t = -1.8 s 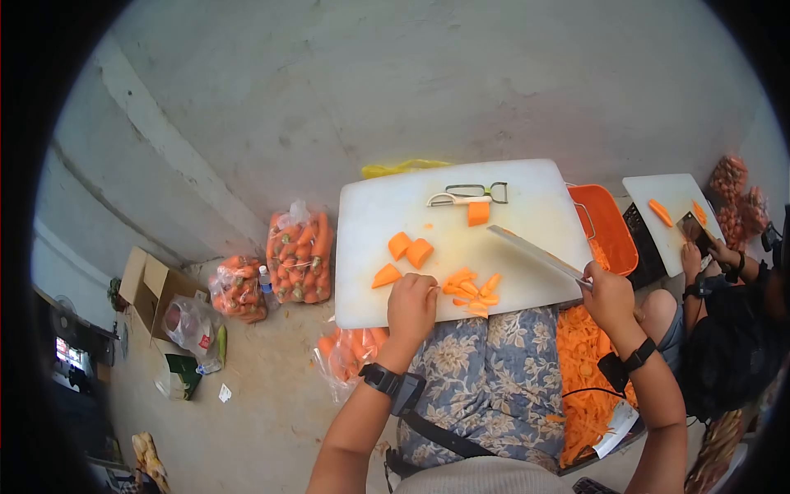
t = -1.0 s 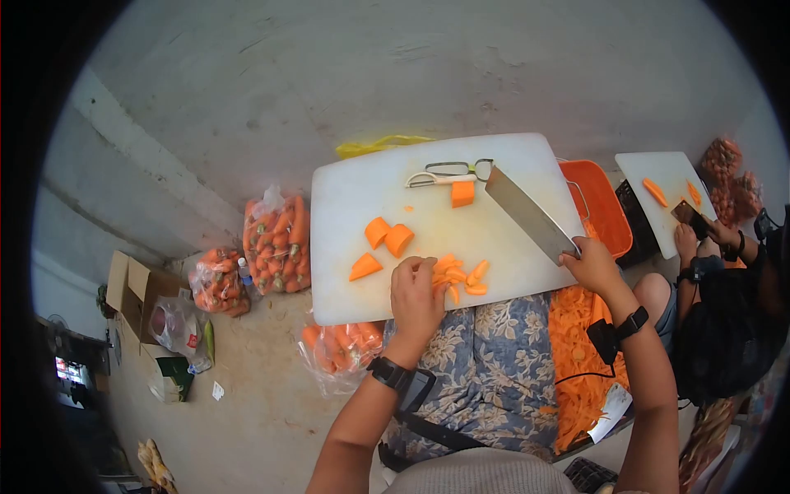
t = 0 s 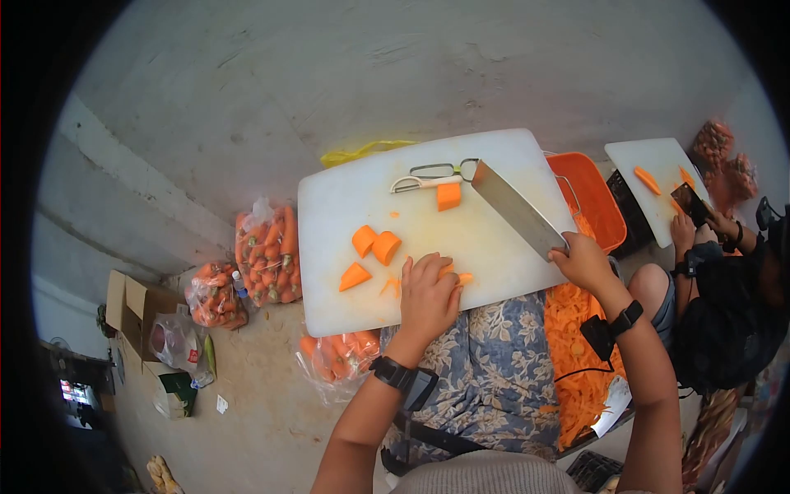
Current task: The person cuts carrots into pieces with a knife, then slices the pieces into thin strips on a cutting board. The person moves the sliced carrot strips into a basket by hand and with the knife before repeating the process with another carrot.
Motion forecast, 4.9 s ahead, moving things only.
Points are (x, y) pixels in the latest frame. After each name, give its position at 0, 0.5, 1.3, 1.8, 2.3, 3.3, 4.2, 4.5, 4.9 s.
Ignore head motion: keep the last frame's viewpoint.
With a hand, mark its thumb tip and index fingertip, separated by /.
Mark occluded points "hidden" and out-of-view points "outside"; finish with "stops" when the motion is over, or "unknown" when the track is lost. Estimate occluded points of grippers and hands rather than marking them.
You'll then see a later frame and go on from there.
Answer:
steel cleaver: (520, 210) (517, 213) (513, 216) (493, 230) (495, 218) (494, 220) (462, 293) (470, 294) (449, 288)
pile of carrot slices: (453, 274) (445, 280) (462, 279) (448, 278) (434, 276) (437, 279) (439, 269) stops
left hand: (458, 289)/(454, 283) (444, 296)/(427, 268) (467, 292)/(452, 259) (472, 276)/(468, 266) (460, 299)/(460, 290) (430, 296)/(422, 273) (443, 304)/(446, 286) stops
right hand: (551, 255)/(562, 252) (550, 255)/(560, 252) (549, 256)/(560, 256) (536, 259)/(545, 256) (537, 253)/(552, 253) (535, 254)/(547, 251) (544, 301)/(523, 277) (545, 293)/(530, 275) (521, 285)/(516, 277)

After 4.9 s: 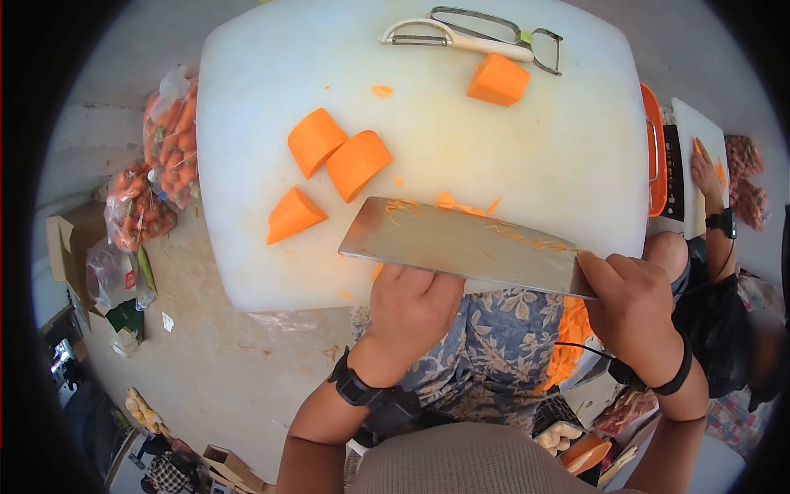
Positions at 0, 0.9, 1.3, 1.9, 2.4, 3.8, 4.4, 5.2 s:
steel cleaver: (469, 246) (487, 254) (435, 231) (447, 230) (456, 251) (408, 230) (434, 243) (437, 217)
pile of carrot slices: (463, 206) (465, 211) (467, 211) (467, 210) (467, 214) (472, 219) (465, 224) (462, 244)
left hand: (454, 268)/(464, 247) (450, 272)/(464, 255) (460, 264)/(464, 243) (451, 266)/(465, 242) (450, 271)/(465, 251) (459, 264)/(464, 245) (450, 267)/(459, 247) (441, 280)/(447, 268)
right hand: (589, 286)/(592, 278) (604, 295)/(605, 288) (564, 271)/(565, 267) (571, 278)/(568, 269) (588, 301)/(585, 294) (545, 271)/(542, 264) (567, 293)/(558, 283) (555, 293)/(560, 282)

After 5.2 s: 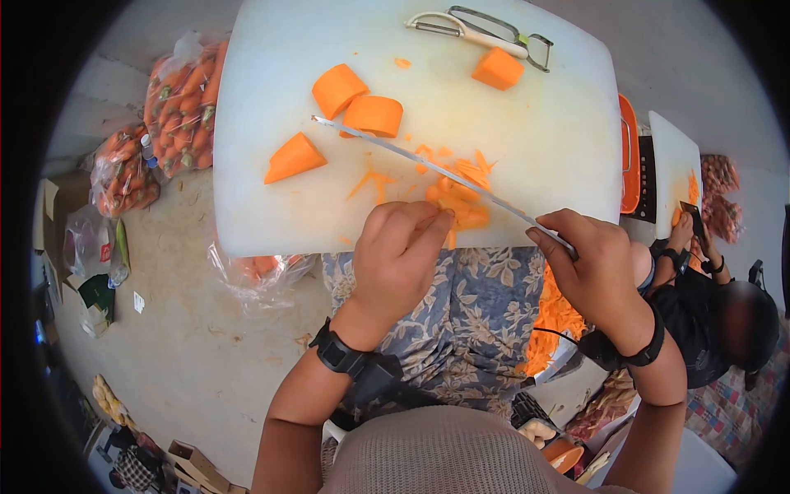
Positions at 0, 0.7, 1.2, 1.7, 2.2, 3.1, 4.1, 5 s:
steel cleaver: (438, 170) (420, 198) (418, 177) (404, 184) (415, 143) (454, 206) (431, 196) (524, 173)
pile of carrot slices: (459, 195) (457, 185) (456, 195) (460, 194) (458, 204) (454, 182) (473, 185) hidden
left hand: (437, 231)/(445, 216) (433, 226)/(442, 209) (434, 225)/(440, 208) (434, 225)/(441, 208) (443, 233)/(442, 210) (441, 229)/(435, 206) (338, 237)/(330, 220) (321, 242)/(310, 219)
right hand: (543, 243)/(548, 231) (529, 243)/(535, 234) (526, 244)/(534, 235) (507, 231)/(520, 224) (492, 210)/(507, 209) (533, 266)/(544, 258) (501, 276)/(515, 268) (551, 242)/(551, 232)

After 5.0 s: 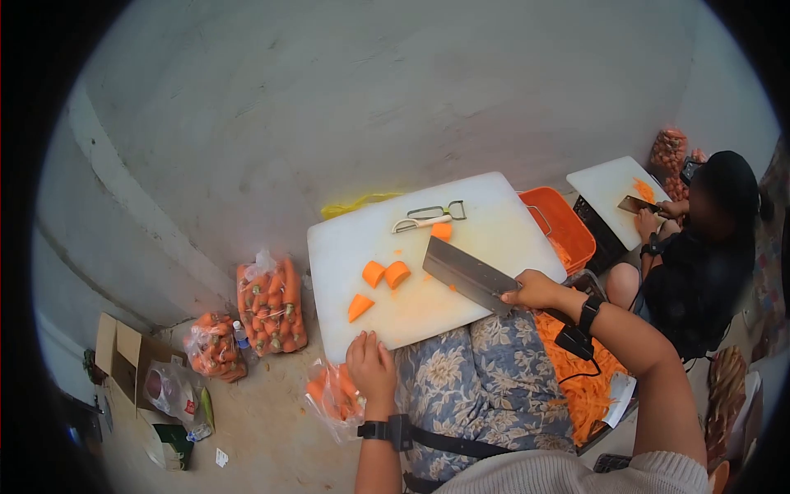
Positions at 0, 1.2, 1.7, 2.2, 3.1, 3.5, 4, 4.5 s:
steel cleaver: (469, 274) (502, 236) (500, 246) (495, 255) (430, 341) (424, 348) (425, 348) (411, 348)
tapered carrot piece: (360, 306) (360, 306) (359, 305) (434, 318) (444, 325) (451, 328) (448, 326) hidden
left hand: (381, 346)/(373, 334) (378, 347)/(370, 334) (365, 311)/(349, 300) (432, 328)/(427, 311) (448, 355)/(446, 342) (452, 360)/(454, 350) (452, 363)/(449, 349) (458, 355)/(448, 336)
right hand: (503, 299)/(508, 296) (539, 260)/(549, 261) (536, 271)/(548, 267) (530, 274)/(542, 272) (499, 318)/(472, 301) (489, 314)/(467, 302) (490, 309)/(470, 300) (474, 313)/(455, 302)

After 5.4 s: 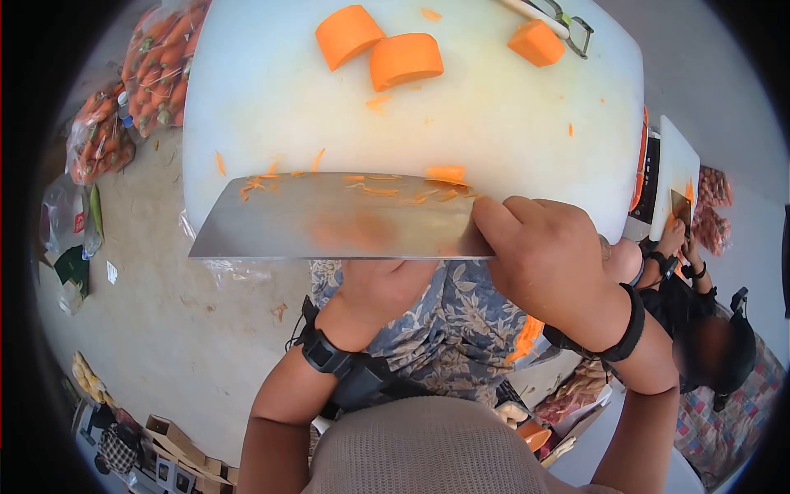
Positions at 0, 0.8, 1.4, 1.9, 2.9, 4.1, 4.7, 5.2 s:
steel cleaver: (352, 217) (354, 229) (348, 228) (390, 235) (380, 234) (342, 207) (392, 226) (407, 232)
right hand: (484, 238)/(503, 238) (507, 248)/(498, 217) (502, 240)/(492, 214) (547, 269)/(531, 227) (513, 258)/(532, 260) (483, 235)/(493, 231) (538, 254)/(542, 250) (562, 276)/(552, 243)

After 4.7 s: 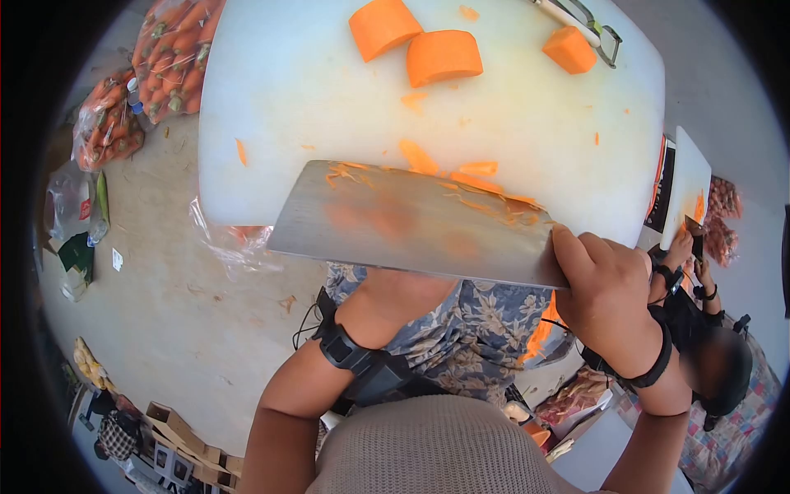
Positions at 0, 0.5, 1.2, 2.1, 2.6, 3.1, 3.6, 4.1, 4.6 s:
steel cleaver: (420, 226) (434, 233) (443, 234) (414, 244) (395, 217) (379, 218) (425, 237) (388, 229) (428, 226)
left hand: (455, 245)/(461, 218) (458, 246)/(467, 224) (456, 252)/(464, 230) (451, 278)/(453, 249) (462, 251)/(463, 224) (462, 251)/(469, 227) (450, 254)/(452, 228) (446, 251)/(446, 224) (462, 252)/(461, 223)
right hand: (562, 261)/(568, 258) (584, 284)/(578, 253) (590, 288)/(577, 240) (577, 281)/(561, 233) (550, 262)/(551, 246) (531, 248)/(546, 248) (580, 287)/(571, 250) (547, 266)/(542, 230) (578, 271)/(575, 251)

